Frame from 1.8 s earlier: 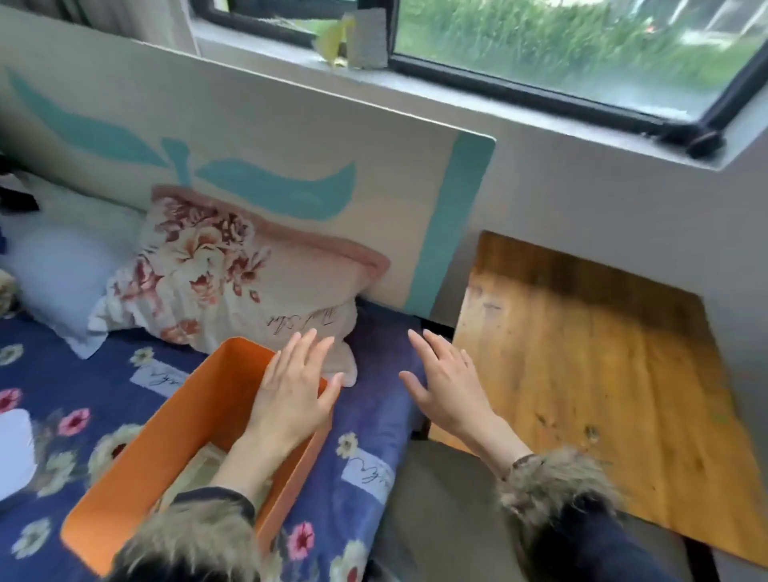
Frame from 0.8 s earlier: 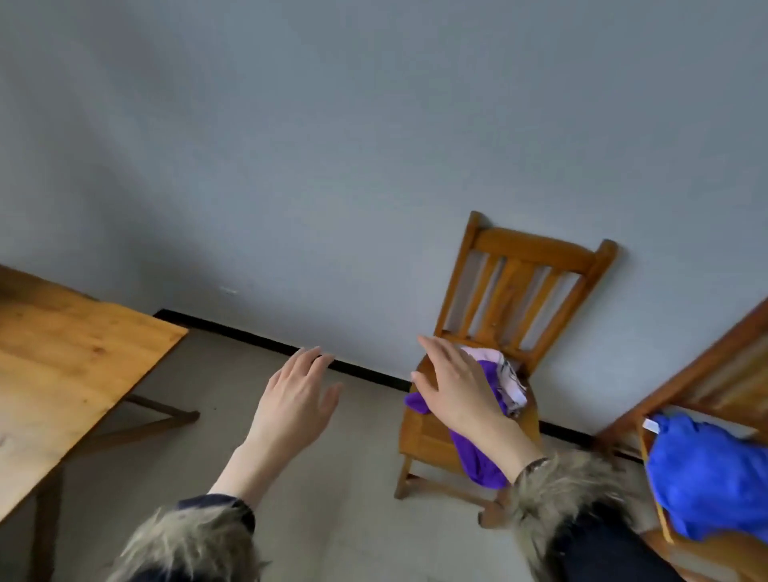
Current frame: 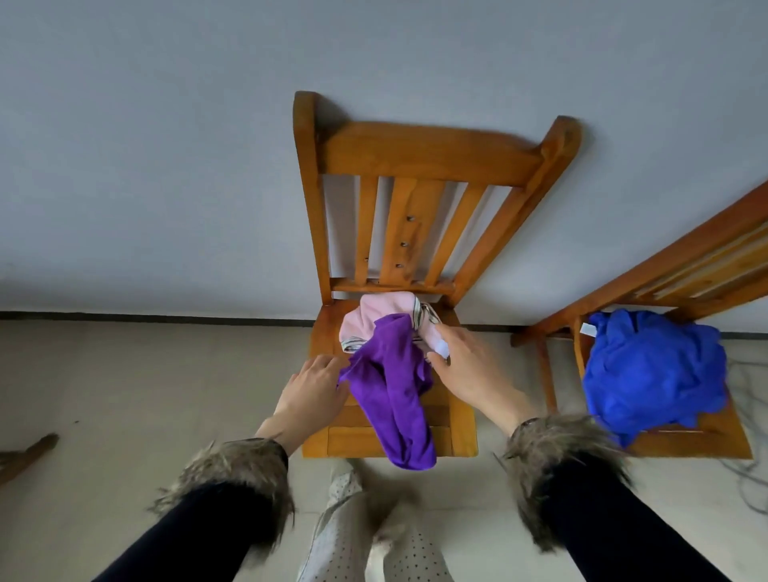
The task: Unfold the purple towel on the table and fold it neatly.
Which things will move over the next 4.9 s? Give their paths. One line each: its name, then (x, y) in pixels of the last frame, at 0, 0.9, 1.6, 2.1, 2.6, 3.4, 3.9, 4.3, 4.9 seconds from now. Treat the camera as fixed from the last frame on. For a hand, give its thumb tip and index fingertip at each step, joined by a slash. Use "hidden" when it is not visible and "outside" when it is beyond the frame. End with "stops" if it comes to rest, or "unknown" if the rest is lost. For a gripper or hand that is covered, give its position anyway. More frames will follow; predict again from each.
purple towel: (390, 384) (381, 385) (380, 385) (361, 400) (368, 403) (338, 368) (266, 386) outside hidden
left hand: (347, 377)/(347, 358) (370, 390)/(373, 389) (350, 429)/(347, 400) (303, 411)/(313, 405) (343, 356)/(336, 346) (285, 347)/(287, 346) (25, 430)/(18, 441) unknown
right hand: (430, 349)/(437, 318) (389, 361)/(392, 367) (378, 403)/(375, 405) (383, 350)/(380, 347) (388, 341)/(384, 339) (365, 333)/(374, 335) (324, 278)/(323, 282) outside unknown

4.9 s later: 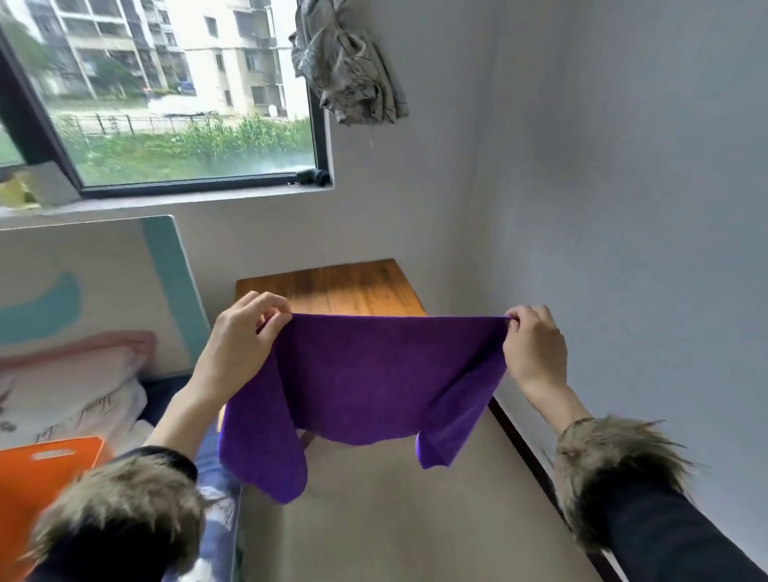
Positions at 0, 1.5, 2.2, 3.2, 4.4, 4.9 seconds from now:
purple towel: (362, 382) (336, 310) (331, 330) (326, 313) (331, 322) (323, 313)
left hand: (285, 315)/(289, 314) (290, 280)/(282, 284) (313, 330)/(309, 322) (264, 304)/(262, 306) (263, 356)/(257, 345) (241, 356)/(240, 363)
right hand: (520, 321)/(509, 316) (387, 267)/(383, 269) (337, 322)/(340, 314) (302, 322)/(307, 312) stops

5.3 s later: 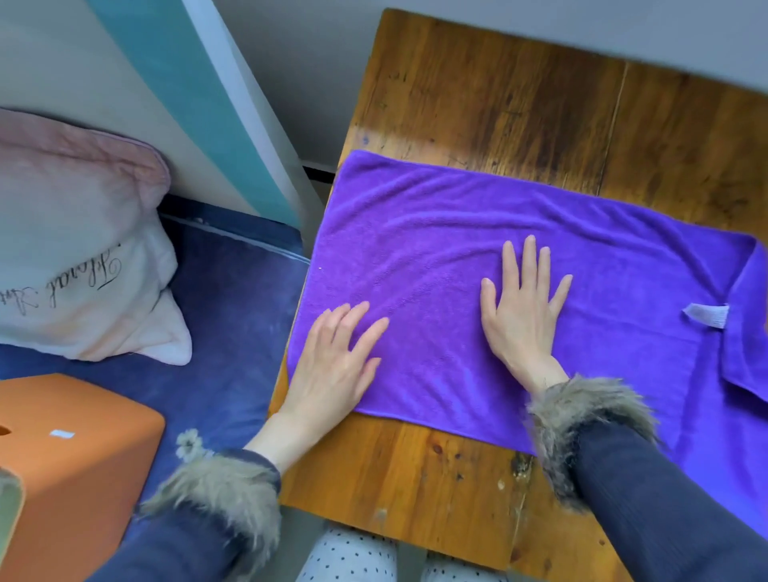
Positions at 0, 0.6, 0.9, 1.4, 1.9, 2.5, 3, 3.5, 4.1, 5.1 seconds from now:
purple towel: (574, 324) (519, 321) (519, 321) (548, 326) (556, 331) (578, 335) (571, 310) (594, 273) (560, 323) (495, 311)
left hand: (374, 353)/(377, 319) (465, 347)/(463, 302) (601, 350)/(608, 310) (622, 349)/(624, 311) (694, 388)/(701, 348) (732, 372)/(715, 361) outside outside (763, 198)/outside (580, 383)/(568, 391)
right hand: (488, 282)/(509, 245) (539, 333)/(539, 304) (697, 370)/(738, 335) outside outside outside outside outside (705, 429)/(721, 436) (648, 337)/(658, 302)

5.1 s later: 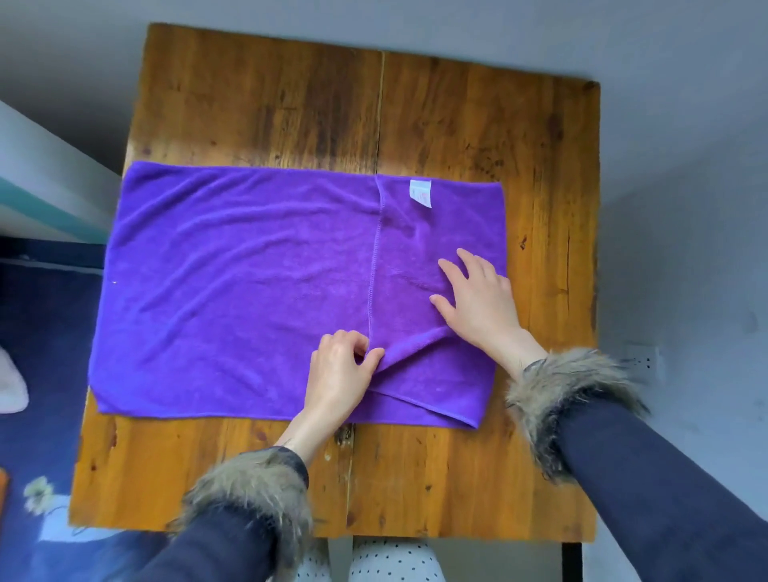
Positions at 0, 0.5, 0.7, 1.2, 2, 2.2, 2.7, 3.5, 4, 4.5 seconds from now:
purple towel: (318, 294) (299, 289) (299, 294) (269, 294) (208, 313) (234, 305) (284, 304) (342, 367) (338, 357) (352, 349)
left hand: (378, 345)/(367, 354) (363, 353)/(342, 361) (352, 363)/(332, 369) (305, 361)/(299, 375) (118, 379)/(123, 390) (131, 370)/(133, 379) (155, 316)/(153, 315) (228, 275)/(227, 270) (162, 262)/(177, 262) (213, 247)/(216, 248)
right hand: (437, 292)/(446, 259) (394, 185)/(392, 170) (387, 183)/(386, 171) (368, 188)/(369, 186) (179, 194)/(187, 163) (239, 220)/(246, 177) (338, 281)/(359, 233) (405, 289)/(438, 271) (482, 223)/(478, 248) (439, 193)/(438, 200)

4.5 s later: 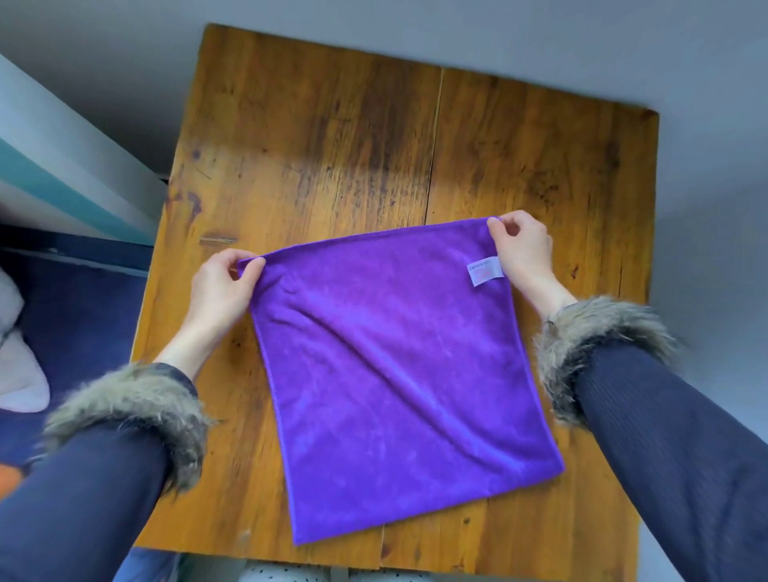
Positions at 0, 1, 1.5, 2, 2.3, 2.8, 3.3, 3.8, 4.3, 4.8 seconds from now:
purple towel: (396, 372) (408, 374) (403, 388) (434, 312) (490, 200) (442, 268) hidden (340, 251) (328, 216) hidden
left hand: (260, 259)/(261, 259) (287, 289)/(290, 285) (262, 269)/(265, 271) (135, 158)/(151, 166) outside unknown
right hand: (496, 216)/(492, 222) (487, 224)/(485, 245) (539, 227)/(527, 238) outside outside unknown

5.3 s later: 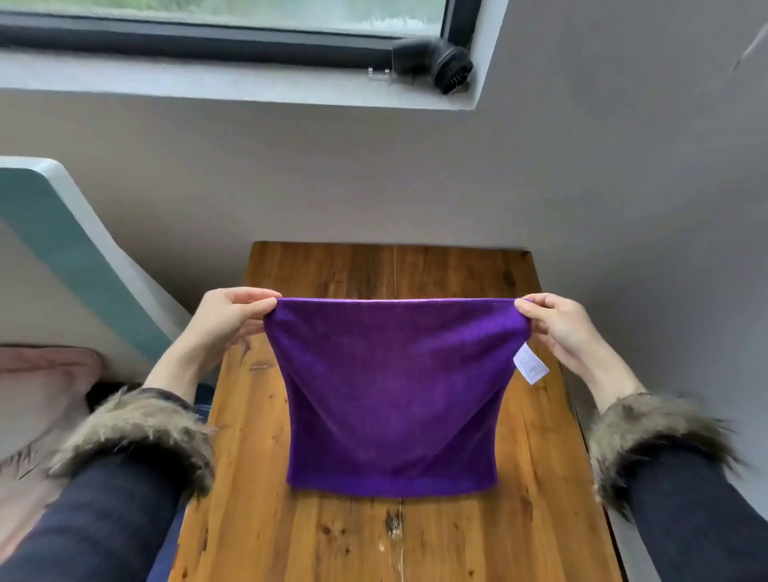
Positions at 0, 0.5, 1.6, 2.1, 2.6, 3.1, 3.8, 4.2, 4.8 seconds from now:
purple towel: (394, 394) (389, 374) (385, 367) (385, 367) (387, 367) (388, 368) (401, 436) (400, 414) (396, 381)
left hand: (276, 305)/(283, 300) (306, 276)/(307, 271) (368, 388)/(364, 358) (310, 429)/(298, 400) (295, 458)/(279, 470) (296, 465)/(290, 467) (283, 521)/(294, 518) (286, 440)/(290, 440) (308, 332)/(308, 332)
right hand: (513, 305)/(515, 306) (465, 280)/(465, 278) (393, 380)/(400, 355) (455, 430)/(466, 402) (486, 443)/(499, 445) (484, 455)/(489, 456) (525, 503)/(517, 494) (520, 433)/(515, 429) (489, 339)/(488, 339)

